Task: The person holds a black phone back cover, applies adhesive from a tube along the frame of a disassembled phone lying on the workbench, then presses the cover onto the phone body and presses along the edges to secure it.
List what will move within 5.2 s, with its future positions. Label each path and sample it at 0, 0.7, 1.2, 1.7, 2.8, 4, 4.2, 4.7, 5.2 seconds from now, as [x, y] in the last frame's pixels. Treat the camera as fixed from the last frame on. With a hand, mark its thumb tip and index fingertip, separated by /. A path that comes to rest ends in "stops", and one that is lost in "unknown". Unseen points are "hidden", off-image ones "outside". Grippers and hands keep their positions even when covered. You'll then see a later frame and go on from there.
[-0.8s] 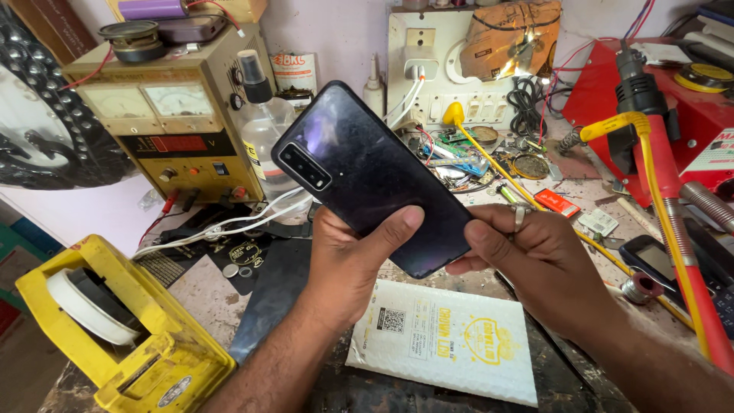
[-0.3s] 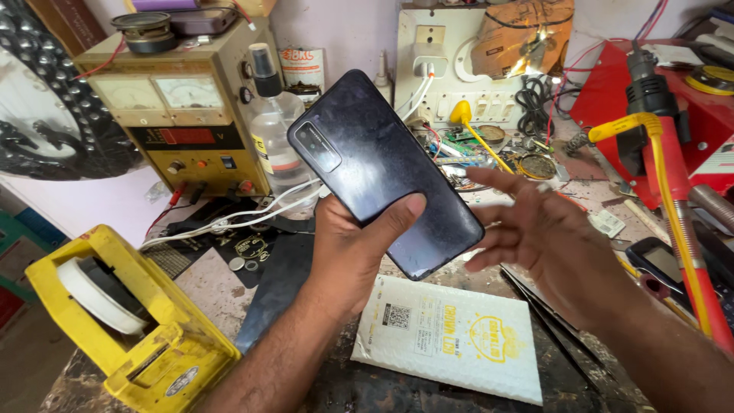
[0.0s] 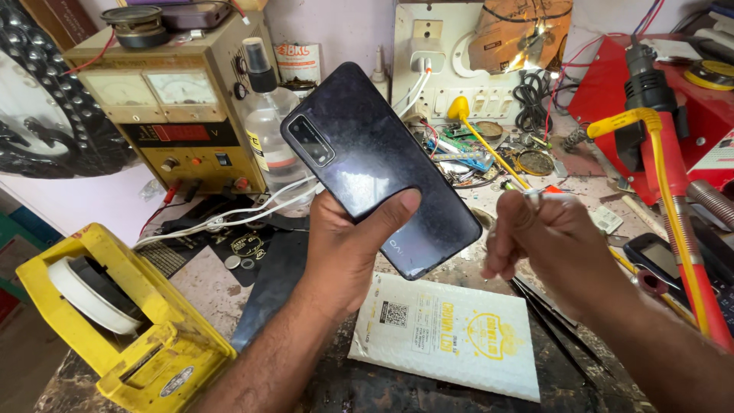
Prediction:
black smartphone with glossy back cover: [381, 170] [375, 176] [397, 181] [407, 200] [437, 244] [427, 243] [434, 245] [457, 254] [465, 266]
left hand: [413, 201]/[404, 187] [408, 192]/[405, 181] [428, 215]/[423, 204] [431, 219]/[434, 215] [451, 272]/[458, 251] [442, 260]/[448, 240] [449, 271]/[451, 256] [464, 283]/[461, 274] [472, 245]/[465, 239]
right hand: [503, 193]/[489, 251] [443, 258]/[441, 228] [515, 199]/[501, 235] [464, 240]/[447, 228] [490, 223]/[483, 193] [460, 261]/[474, 158] [484, 231]/[488, 169] [522, 210]/[503, 185] [515, 219]/[499, 192]

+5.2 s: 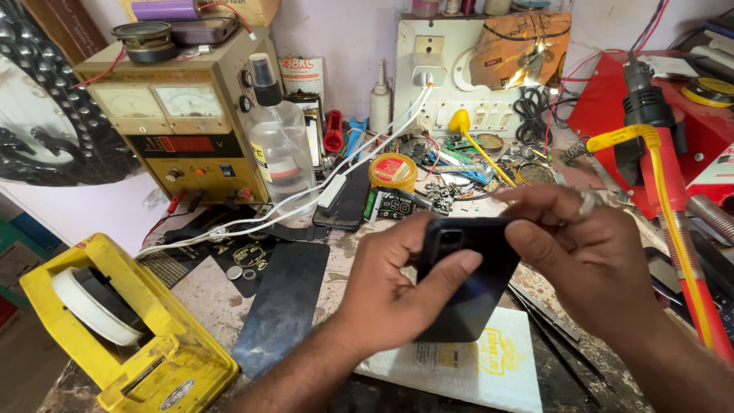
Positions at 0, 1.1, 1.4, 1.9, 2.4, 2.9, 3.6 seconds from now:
black smartphone with glossy back cover: [467, 279] [467, 284] [468, 283] [486, 282] [496, 282] [483, 273] [474, 271]
left hand: [474, 258]/[467, 252] [447, 244]/[453, 234] [450, 243]/[456, 230] [473, 272]/[473, 258] [477, 283]/[485, 266] [464, 264]/[468, 251] [466, 261]/[464, 245]
right hand: [516, 232]/[500, 205] [492, 247]/[487, 227] [488, 237]/[488, 228] [501, 236]/[495, 219] [500, 232]/[502, 225] [513, 214]/[492, 200] [497, 220]/[487, 195]

